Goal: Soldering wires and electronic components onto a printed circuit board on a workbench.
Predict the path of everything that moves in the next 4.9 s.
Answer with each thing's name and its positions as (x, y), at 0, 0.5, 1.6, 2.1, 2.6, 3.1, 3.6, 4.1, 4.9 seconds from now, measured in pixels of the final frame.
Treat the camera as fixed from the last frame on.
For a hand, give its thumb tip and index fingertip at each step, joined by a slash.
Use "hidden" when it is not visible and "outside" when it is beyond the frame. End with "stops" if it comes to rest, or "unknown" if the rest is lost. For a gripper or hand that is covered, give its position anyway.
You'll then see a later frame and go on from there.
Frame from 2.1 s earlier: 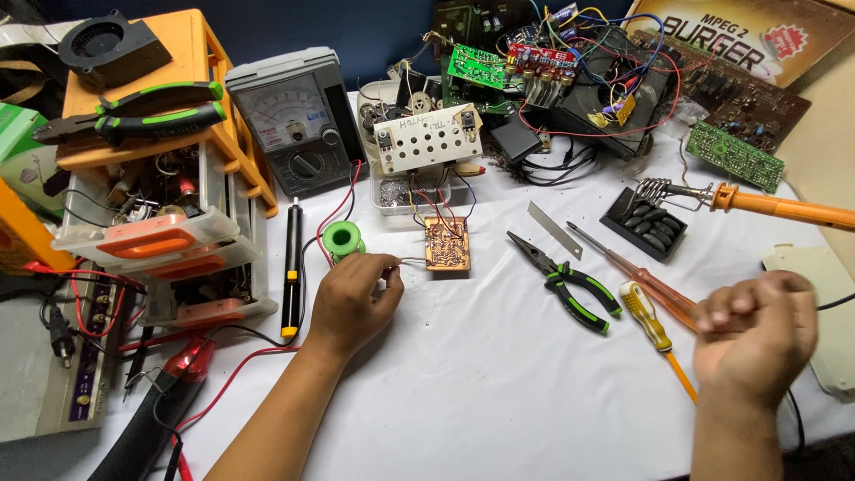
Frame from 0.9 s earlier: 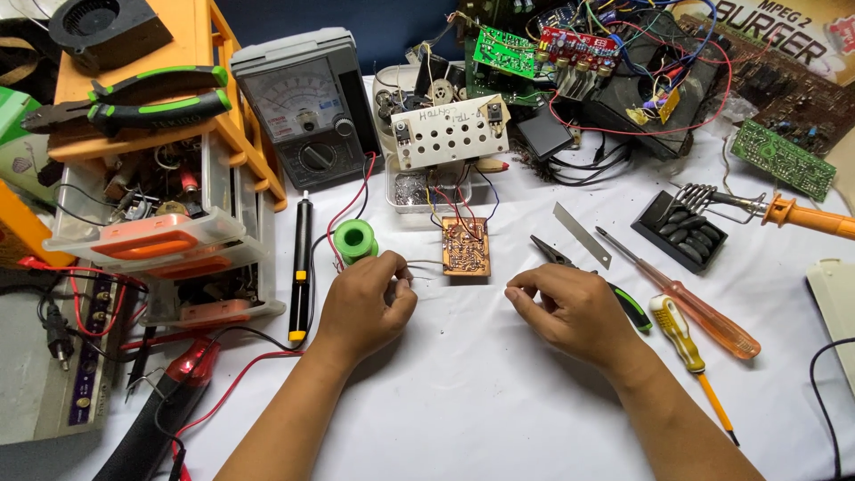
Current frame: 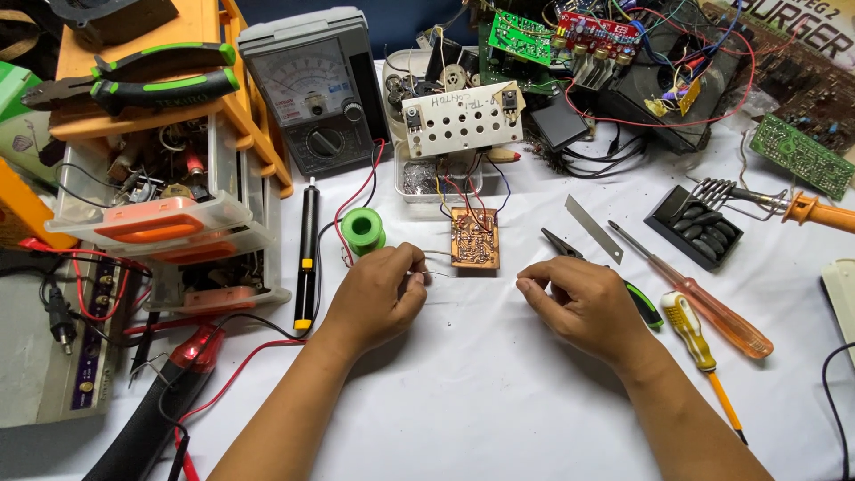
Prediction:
left hand: (418, 277)/(423, 274) (409, 271)/(409, 268) (418, 304)/(432, 275) (409, 300)/(416, 295) (417, 307)/(430, 284) (406, 285)/(401, 286) (394, 274)/(405, 280) (400, 262)/(411, 274) (434, 286)/(425, 277)
right hand: (523, 276)/(519, 278) (613, 242)/(612, 232) (645, 279)/(642, 267) (643, 282)/(640, 267) (630, 285)/(627, 268) (634, 286)/(631, 270) (621, 287)/(620, 266) stops

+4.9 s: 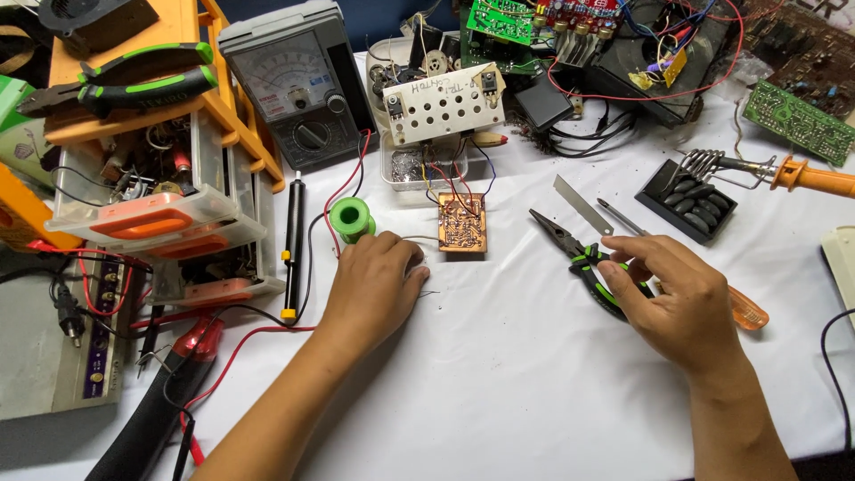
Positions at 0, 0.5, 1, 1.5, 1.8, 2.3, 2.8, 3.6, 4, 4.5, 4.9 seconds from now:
left hand: (424, 271)/(415, 263) (422, 268)/(418, 263) (421, 266)/(420, 267) (420, 268)/(419, 266) (419, 268)/(421, 266) (419, 267)/(423, 264) (419, 268)/(413, 263) (419, 270)/(413, 266) (428, 267)/(423, 266) (445, 272)/(441, 275) (388, 153)/(392, 149)
right hand: (606, 263)/(604, 243) (605, 263)/(603, 245) (607, 262)/(604, 245) (609, 262)/(606, 245) (606, 263)/(604, 245) (608, 263)/(605, 246) (608, 261)/(605, 244) (610, 260)/(607, 244) (611, 261)/(608, 243) (599, 268)/(599, 252) (553, 283)/(552, 264)

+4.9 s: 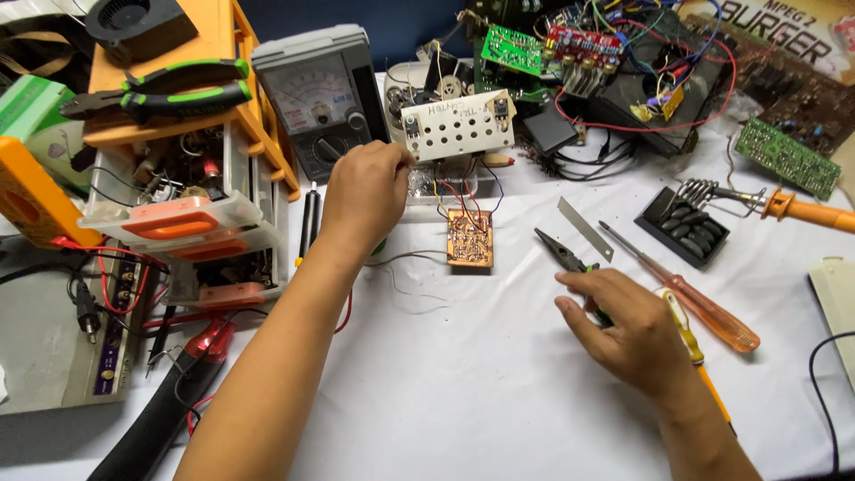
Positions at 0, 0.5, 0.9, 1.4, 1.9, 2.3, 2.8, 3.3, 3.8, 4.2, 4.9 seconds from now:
green spool of solder wire: (377, 246) (377, 246) (377, 246) (377, 246) (377, 246) (377, 246) (373, 226) (384, 274) (357, 317) (380, 445) (380, 455)
left hand: (404, 170)/(408, 166) (433, 259)/(427, 257) (434, 299)/(432, 277) (424, 302)/(413, 301) (367, 330)/(353, 346) (333, 329)/(358, 285) (388, 241)/(363, 221) (381, 299)/(379, 265) (368, 336)/(353, 305) (384, 457)/(382, 412) (396, 465)/(385, 438)
right hand: (559, 299)/(559, 281) (566, 300)/(563, 281) (569, 300)/(566, 281) (574, 299)/(568, 279) (577, 291)/(574, 277) (578, 304)/(577, 263) (557, 329)/(553, 289) (519, 342)/(514, 291) (398, 396)/(387, 396) (420, 373)/(410, 370) (415, 403)/(415, 411)

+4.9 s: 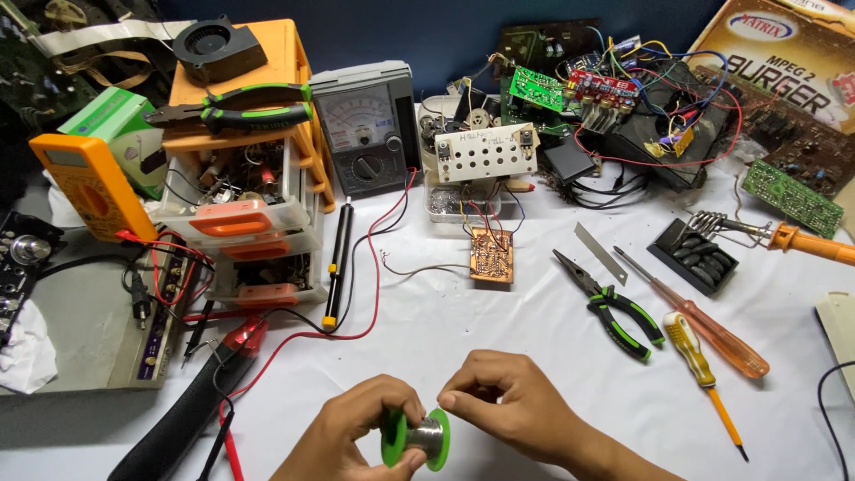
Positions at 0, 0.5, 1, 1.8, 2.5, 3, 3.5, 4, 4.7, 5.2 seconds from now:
green spool of solder wire: (415, 438) (314, 400) (314, 388) (315, 365) stops
left hand: (426, 453)/(417, 426) (320, 419)/(335, 381) (380, 354)/(381, 312) (484, 269)/(481, 246) (481, 274)/(492, 251) (480, 279)/(496, 251) (485, 273)/(487, 248) (485, 273)/(483, 261) stops
right hand: (443, 399)/(442, 407) (564, 316)/(561, 310) (584, 296)/(584, 279) (574, 299)/(572, 283) (570, 305)/(571, 294) stops

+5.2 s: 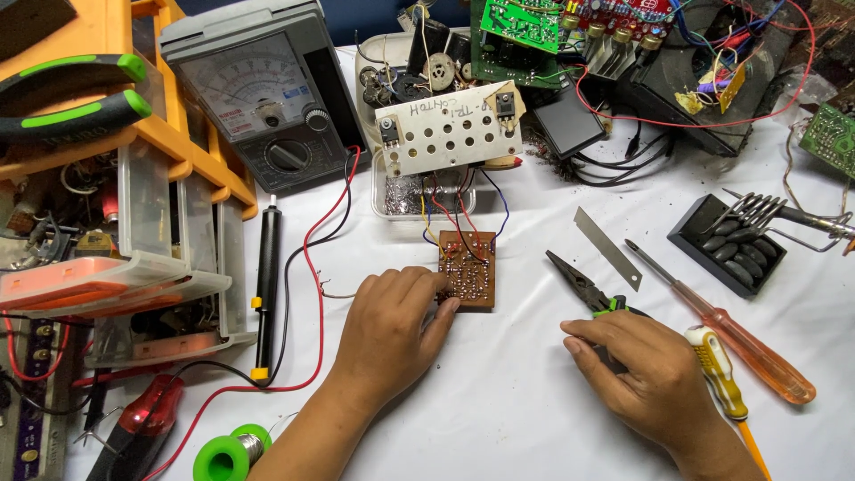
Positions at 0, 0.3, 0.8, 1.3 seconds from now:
left hand: (453, 301)/(444, 289) (452, 301)/(442, 291) (451, 301)/(435, 279) (410, 282)/(416, 266)

